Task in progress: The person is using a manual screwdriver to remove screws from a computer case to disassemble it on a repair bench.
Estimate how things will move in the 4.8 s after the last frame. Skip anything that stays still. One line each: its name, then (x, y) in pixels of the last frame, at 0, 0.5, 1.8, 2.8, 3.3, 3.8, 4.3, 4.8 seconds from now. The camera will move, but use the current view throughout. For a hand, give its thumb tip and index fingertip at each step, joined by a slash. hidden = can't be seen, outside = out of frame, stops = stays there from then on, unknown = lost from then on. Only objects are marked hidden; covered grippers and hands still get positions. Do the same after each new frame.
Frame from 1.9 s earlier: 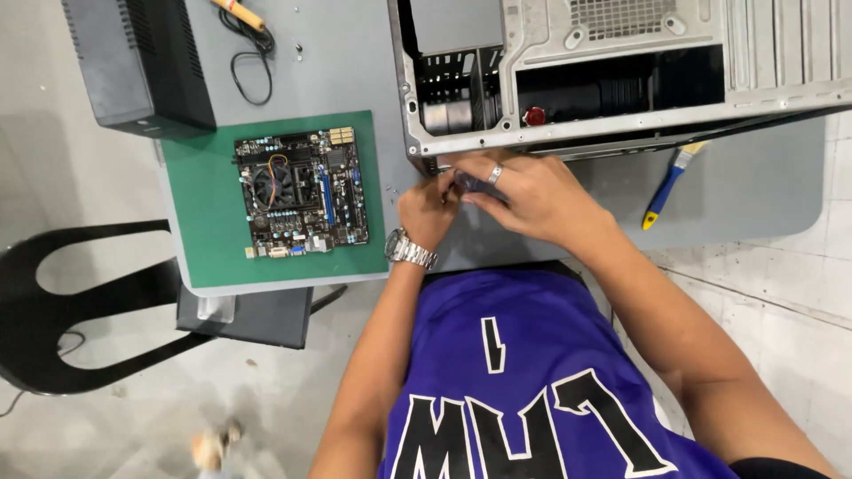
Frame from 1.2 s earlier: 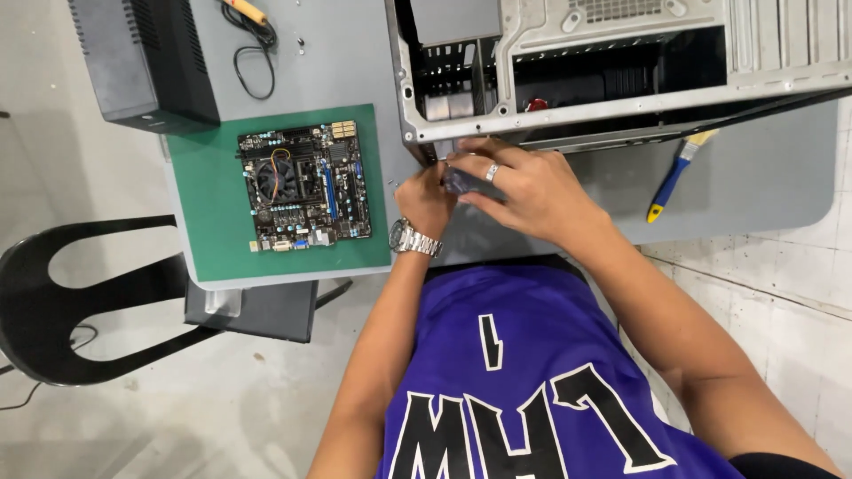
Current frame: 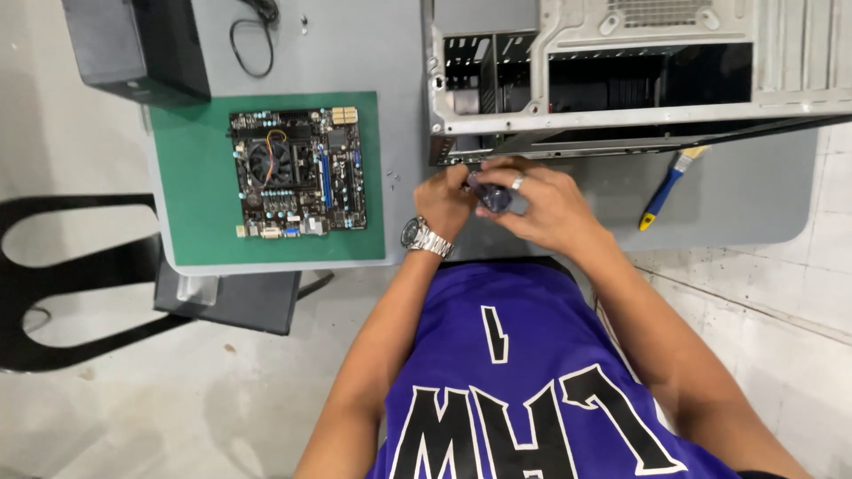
screwdriver with dark translucent handle: (490, 196) (536, 173) (623, 227) (618, 210) (591, 177) (587, 158) (585, 156) (598, 154)
left hand: (472, 185)/(462, 187) (454, 229)/(450, 226) (439, 218)/(434, 208) (544, 179)/(534, 167) (537, 179)/(533, 164) (548, 160)/(542, 156) (544, 163)/(537, 153) (548, 158)/(543, 158)
right hand: (478, 212)/(477, 179) (553, 184)/(570, 158) (643, 242)/(665, 232) (612, 227)/(640, 215) (596, 182)/(625, 161) (600, 174)/(608, 143) (614, 170)/(599, 157) (628, 188)/(613, 136)

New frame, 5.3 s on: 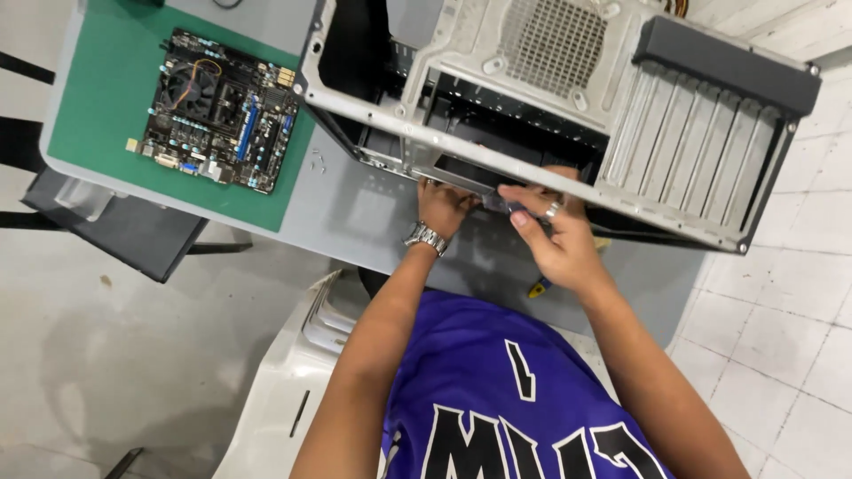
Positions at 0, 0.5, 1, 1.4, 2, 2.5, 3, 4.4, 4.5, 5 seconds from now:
screwdriver with dark translucent handle: (509, 208) (497, 208) (495, 213) (502, 219) (507, 228) (507, 227) (501, 230) (485, 216) (492, 219) (504, 217)
left hand: (474, 199)/(471, 195) (467, 222)/(464, 207) (518, 224)/(485, 211) (511, 223)/(521, 204) (514, 226)/(519, 206) (510, 228)/(525, 204) (507, 234)/(516, 217) (517, 220)/(480, 224) (506, 229)/(496, 199) (533, 245)/(496, 241)
right hand: (518, 210)/(505, 185) (500, 222)/(499, 196) (471, 242)/(496, 189) (495, 230)/(517, 186) (479, 242)/(501, 183) (473, 229)/(489, 194) (474, 238)/(478, 210) (469, 233)/(478, 205) (480, 240)/(479, 203) (483, 232)/(497, 202)

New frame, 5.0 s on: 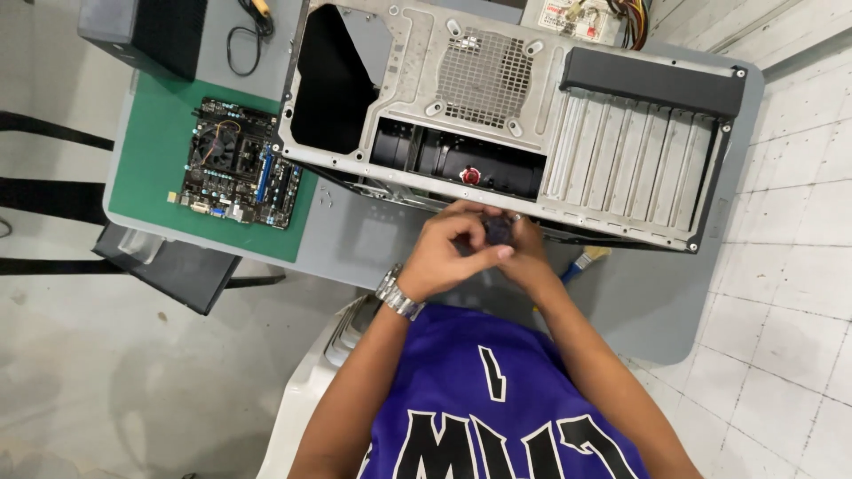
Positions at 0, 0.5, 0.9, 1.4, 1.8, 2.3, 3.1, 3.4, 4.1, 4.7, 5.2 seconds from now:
screwdriver with dark translucent handle: (493, 230) (467, 241) (481, 235) (476, 230) (479, 232) (484, 234) (473, 237) (485, 242) (472, 243) (517, 250) (534, 271)
left hand: (511, 254)/(477, 252) (502, 258)/(465, 231) (513, 255)/(470, 231) (497, 230)/(457, 248) (506, 238)/(461, 235) (490, 231)/(461, 254) (505, 247)/(457, 241) (494, 250)/(493, 230) (501, 261)/(491, 223) (452, 250)/(449, 240) (459, 257)/(466, 249)
right hand: (480, 247)/(492, 218) (467, 259)/(468, 219) (462, 245)/(470, 214) (462, 244)/(481, 210) (469, 242)/(483, 212) (464, 244)/(481, 209) (461, 250)/(470, 210) (466, 254)/(466, 213) (472, 252)/(474, 210) (500, 247)/(509, 230) (524, 281)/(549, 265)

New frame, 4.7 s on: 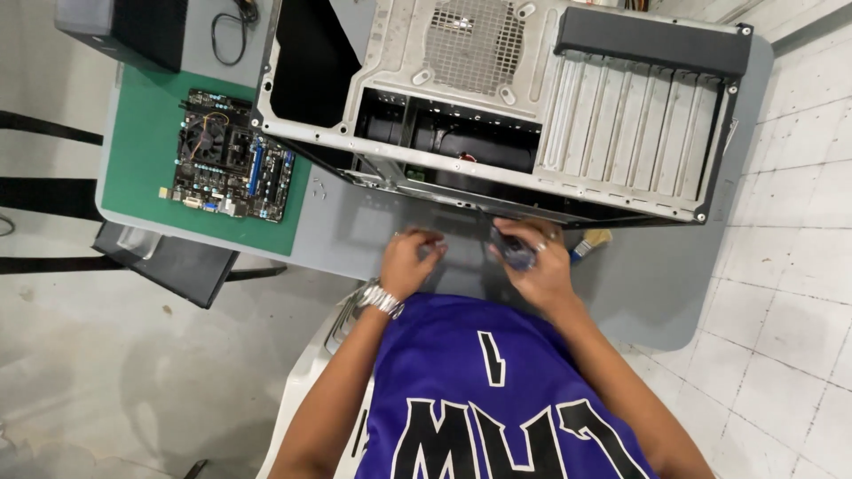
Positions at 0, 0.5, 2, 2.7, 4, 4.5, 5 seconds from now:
screwdriver with dark translucent handle: (509, 247) (527, 269) (564, 297) (546, 293) (588, 254) (554, 258) (576, 255)
left hand: (445, 249)/(442, 239) (454, 255)/(461, 247) (381, 253)/(369, 275) (381, 253)/(369, 275) (477, 298)/(488, 277) (564, 272)/(587, 262) (574, 257)/(594, 230)
right hand: (492, 245)/(499, 228) (517, 279)/(542, 262) (561, 285)/(571, 289) (532, 285)/(547, 277) (558, 250)/(570, 241) (555, 251)/(568, 248) (566, 259)/(591, 253)

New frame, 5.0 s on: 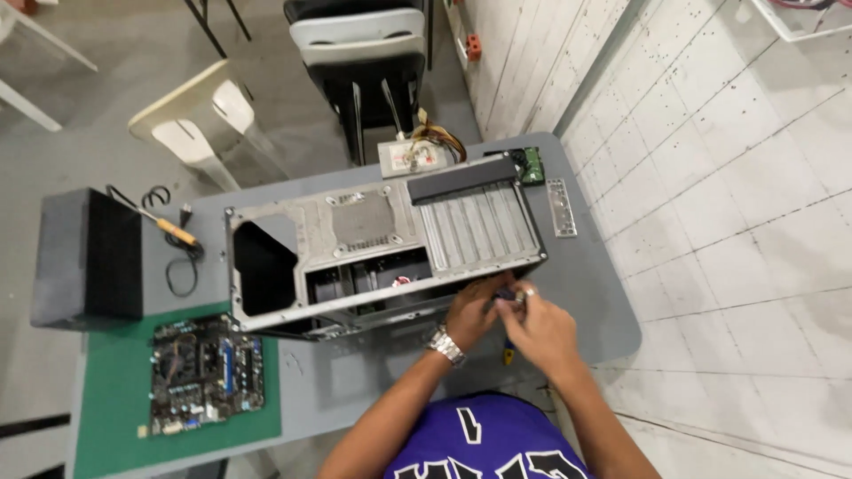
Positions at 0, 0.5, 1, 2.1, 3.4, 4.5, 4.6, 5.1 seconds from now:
screwdriver with dark translucent handle: (507, 298) (496, 287) stops
left hand: (508, 301)/(509, 275) (500, 303)/(500, 288) (493, 300)/(496, 289) (506, 298)/(498, 282) (503, 298)/(493, 283) (493, 288)/(483, 299) (487, 298)/(481, 294) (496, 296)/(484, 298)
right hand: (501, 304)/(517, 292) (494, 295)/(508, 281) (503, 305)/(494, 289) (527, 308)/(493, 298) (517, 312)/(490, 292) (522, 310)/(487, 306) (521, 315)/(492, 321) (515, 307)/(496, 307)

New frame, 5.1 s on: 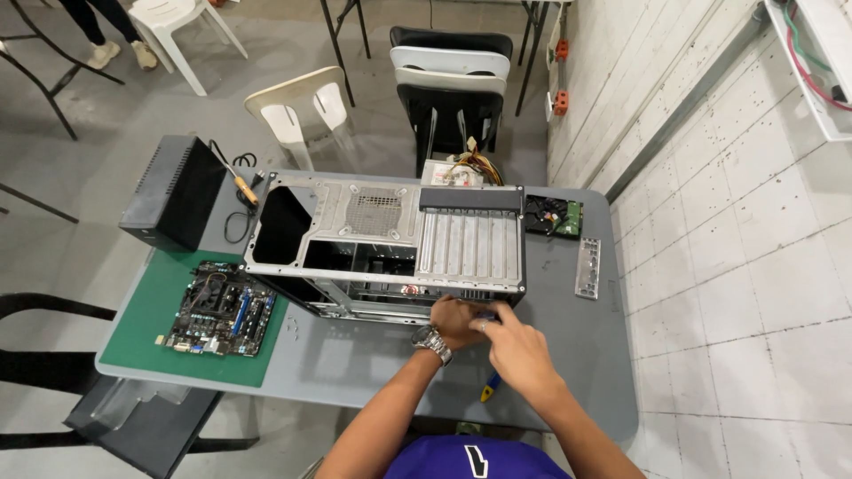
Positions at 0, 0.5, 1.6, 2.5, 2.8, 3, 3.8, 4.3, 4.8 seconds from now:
screwdriver with dark translucent handle: (485, 317) (491, 317) (498, 341) (490, 328) (485, 324) (490, 318) (489, 322) stops
left hand: (489, 325)/(477, 323) (490, 322)/(479, 322) (496, 343)/(485, 336) (504, 337)/(482, 327) (497, 334)/(494, 310) (498, 328)/(492, 304) (502, 343)/(499, 290) (511, 347)/(488, 323) (513, 335)/(482, 325)
right hand: (493, 334)/(476, 329) (499, 339)/(487, 345) (485, 341)/(490, 320) (495, 327)/(491, 319) (496, 323)/(477, 318) (485, 323)/(490, 309) (500, 323)/(482, 316) (493, 336)/(496, 325) (487, 341)/(491, 312)

